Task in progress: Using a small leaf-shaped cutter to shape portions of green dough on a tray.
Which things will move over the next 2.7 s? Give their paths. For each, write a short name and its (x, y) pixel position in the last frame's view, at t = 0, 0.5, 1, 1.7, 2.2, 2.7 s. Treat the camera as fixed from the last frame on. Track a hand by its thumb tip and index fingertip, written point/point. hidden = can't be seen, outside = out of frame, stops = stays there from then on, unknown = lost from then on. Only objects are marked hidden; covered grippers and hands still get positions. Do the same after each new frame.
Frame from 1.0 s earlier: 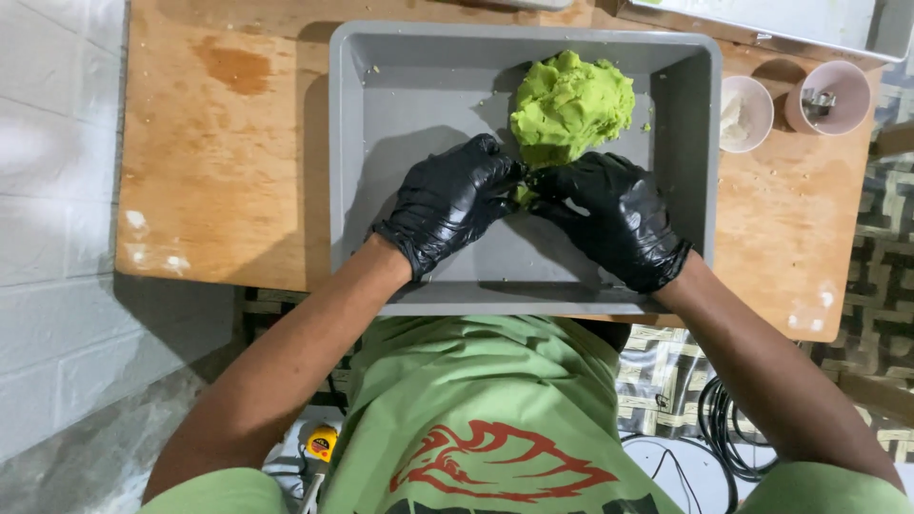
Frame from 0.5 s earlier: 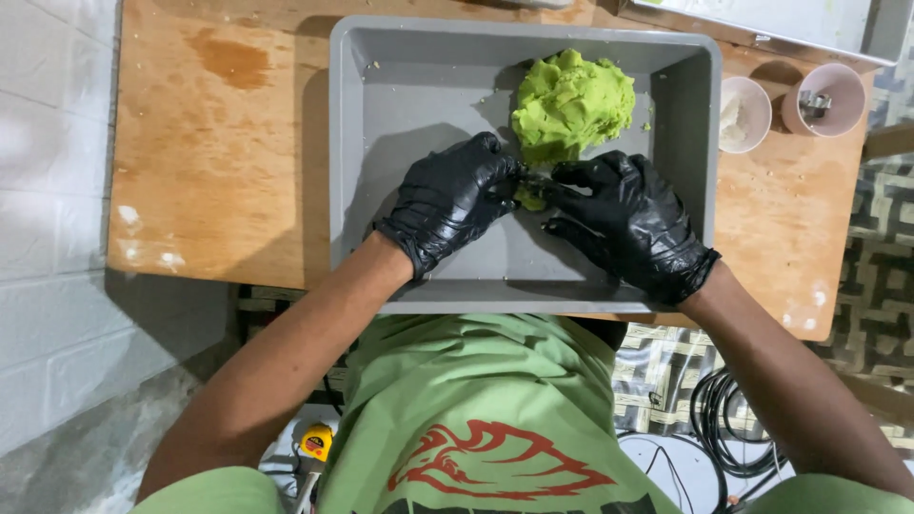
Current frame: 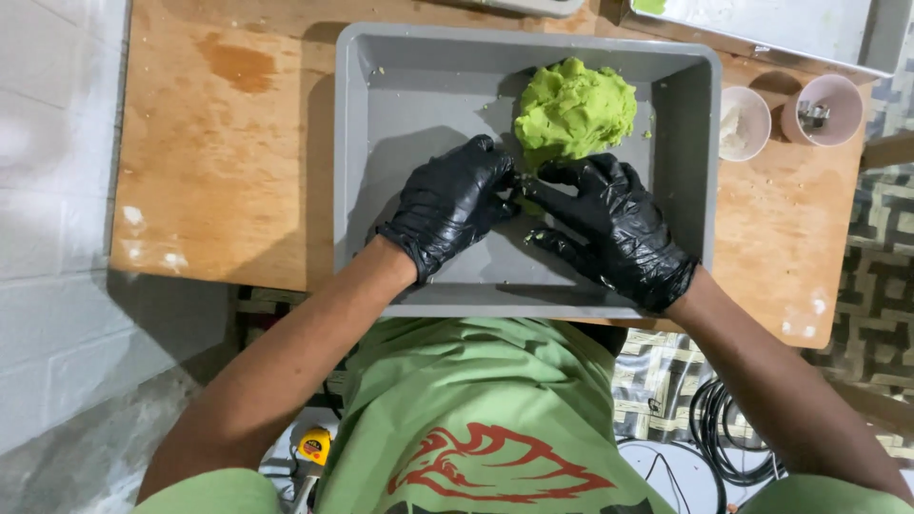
left hand: (510, 204)/(511, 164) (505, 198)/(507, 164) (514, 206)/(513, 165) (521, 200)/(517, 176) (518, 199)/(509, 185) (516, 206)/(526, 164)
right hand: (533, 234)/(522, 189) (529, 246)/(522, 197) (550, 245)/(538, 179) (562, 251)/(547, 193) (542, 243)/(537, 194) (536, 249)/(523, 208)

